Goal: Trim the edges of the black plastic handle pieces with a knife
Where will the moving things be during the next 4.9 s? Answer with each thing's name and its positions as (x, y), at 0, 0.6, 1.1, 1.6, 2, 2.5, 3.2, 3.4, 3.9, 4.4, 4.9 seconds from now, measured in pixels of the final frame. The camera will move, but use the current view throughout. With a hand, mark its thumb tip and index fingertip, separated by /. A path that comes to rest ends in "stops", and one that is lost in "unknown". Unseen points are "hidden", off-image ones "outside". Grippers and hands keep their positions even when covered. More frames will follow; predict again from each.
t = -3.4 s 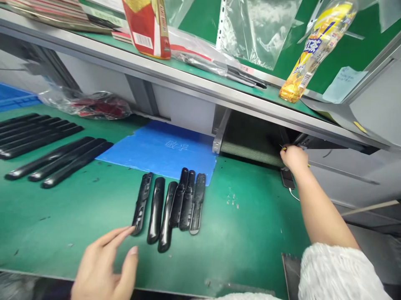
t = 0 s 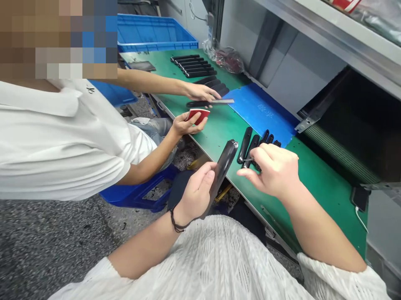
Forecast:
black plastic handle piece: hidden (226, 182) (228, 172) (228, 168) (223, 159) (207, 158) (225, 166) (231, 186) (210, 183) (220, 194) (220, 193)
yellow utility knife: (248, 162) (267, 162) (256, 174) (256, 181) (249, 191) (250, 191) (244, 190) (253, 201) (245, 191) (233, 194) (258, 185)
right hand: (238, 169)/(254, 163) (230, 170)/(253, 169) (219, 188)/(239, 181) (219, 192)/(238, 189) (208, 220)/(232, 204) (225, 195)/(234, 188) (230, 190)/(234, 190) (235, 199)/(241, 201) (239, 197)/(240, 169) (221, 228)/(239, 204) (219, 215)/(243, 205)

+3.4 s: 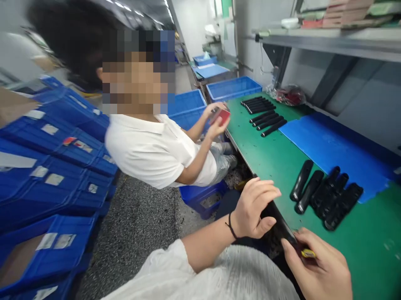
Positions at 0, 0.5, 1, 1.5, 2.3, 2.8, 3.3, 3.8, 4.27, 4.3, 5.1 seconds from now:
black plastic handle piece: (279, 222) (257, 210) (267, 226) (267, 225) (288, 227) (287, 225) (291, 231) (293, 228) (293, 244) (294, 245) (300, 220)
yellow utility knife: (308, 253) (297, 236) (282, 233) (317, 234) (338, 229) (349, 231) (321, 235) (362, 239) (360, 237) (362, 239) (332, 250)
left hand: (274, 210)/(278, 195) (255, 200)/(254, 211) (269, 220)/(262, 220) (268, 214)/(262, 218) (291, 231)/(280, 235) (288, 231)/(275, 234) (293, 240)/(273, 233) (296, 228)/(288, 239) (301, 220)/(291, 242) (301, 219)/(292, 242) (303, 187)/(297, 215)
right hand: (283, 240)/(291, 246) (287, 240)/(291, 205) (265, 266)/(288, 248) (264, 251)/(293, 252) (296, 236)/(310, 231) (296, 233)/(318, 240) (306, 255)/(320, 250) (302, 228)/(323, 241) (310, 229)/(323, 238) (309, 229)/(322, 238) (289, 239)/(303, 245)

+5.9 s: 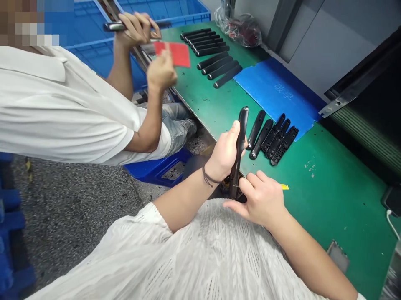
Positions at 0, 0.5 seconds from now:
black plastic handle piece: (239, 152) (220, 142)
left hand: (236, 112)/(240, 143) (208, 107)/(219, 129)
right hand: (224, 202)/(245, 194) (231, 189)/(242, 196)

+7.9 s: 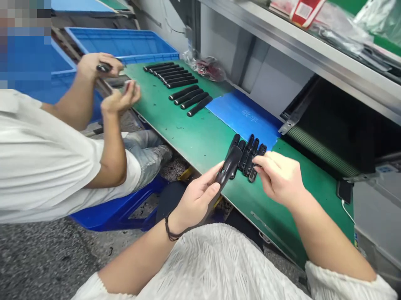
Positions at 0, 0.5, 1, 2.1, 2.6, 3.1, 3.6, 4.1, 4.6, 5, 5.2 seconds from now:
black plastic handle piece: (224, 177) (231, 188) (231, 184) hidden (210, 168) (223, 178) (223, 209) (227, 210) (234, 197) (231, 211) (233, 215)
yellow utility knife: (263, 167) (283, 160) (263, 176) (245, 200) (248, 207) (246, 207) (240, 211) (260, 201) (267, 199) (256, 187) (258, 183)
left hand: (220, 184)/(225, 163) (226, 196)/(228, 175) (230, 181)/(232, 165) unknown
right hand: (256, 169)/(254, 166) (243, 181)/(266, 171) (231, 184)/(248, 182) (209, 223)/(232, 211) (224, 208)/(232, 213) (227, 202)/(230, 205) (240, 225)/(238, 218) (221, 229)/(244, 218) (228, 208)/(244, 204) (246, 198)/(252, 191) (241, 198)/(253, 190)

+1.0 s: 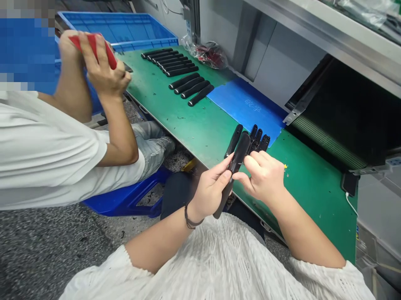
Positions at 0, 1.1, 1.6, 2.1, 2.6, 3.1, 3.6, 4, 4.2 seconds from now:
black plastic handle piece: (232, 173) hidden (210, 158) (224, 168) (223, 197) (226, 199) (234, 186) (231, 200) (233, 203)
yellow utility knife: (264, 166) (246, 190) (249, 197) (246, 197) (240, 200) (260, 190) (268, 189) (257, 176) (259, 173)
right hand: (231, 173)/(248, 172) (210, 211)/(232, 200) (225, 197)/(232, 202) (227, 191)/(231, 194) (239, 213)/(237, 206) (221, 217)/(244, 206) (228, 197)/(244, 193) (246, 187)/(252, 181) (241, 187)/(254, 179)

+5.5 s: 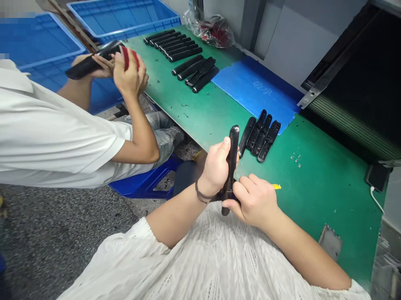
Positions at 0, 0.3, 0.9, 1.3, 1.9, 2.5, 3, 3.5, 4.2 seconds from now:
black plastic handle piece: (231, 170) (224, 164) (215, 160) (204, 157) (229, 187) (224, 170) (218, 184) (222, 184) (224, 177)
yellow utility knife: (258, 188) (253, 193) (253, 193) (257, 187) (255, 188) (252, 178) (241, 189) (239, 193) (253, 190)
left hand: (230, 130)/(233, 155) (216, 124)/(226, 146) (199, 133)/(207, 143) (190, 134)/(196, 143) (220, 151)/(228, 140) (220, 162)/(220, 177) (215, 165)/(217, 180) (216, 166)/(217, 180) (231, 157)/(223, 179)
right hand: (221, 203)/(239, 197) (214, 212)/(236, 204) (220, 198)/(236, 195) (239, 182)/(240, 180) (234, 184)/(227, 180) (256, 181)/(245, 183) (228, 215)/(233, 195) (221, 210)/(245, 206) (231, 207)/(251, 192)

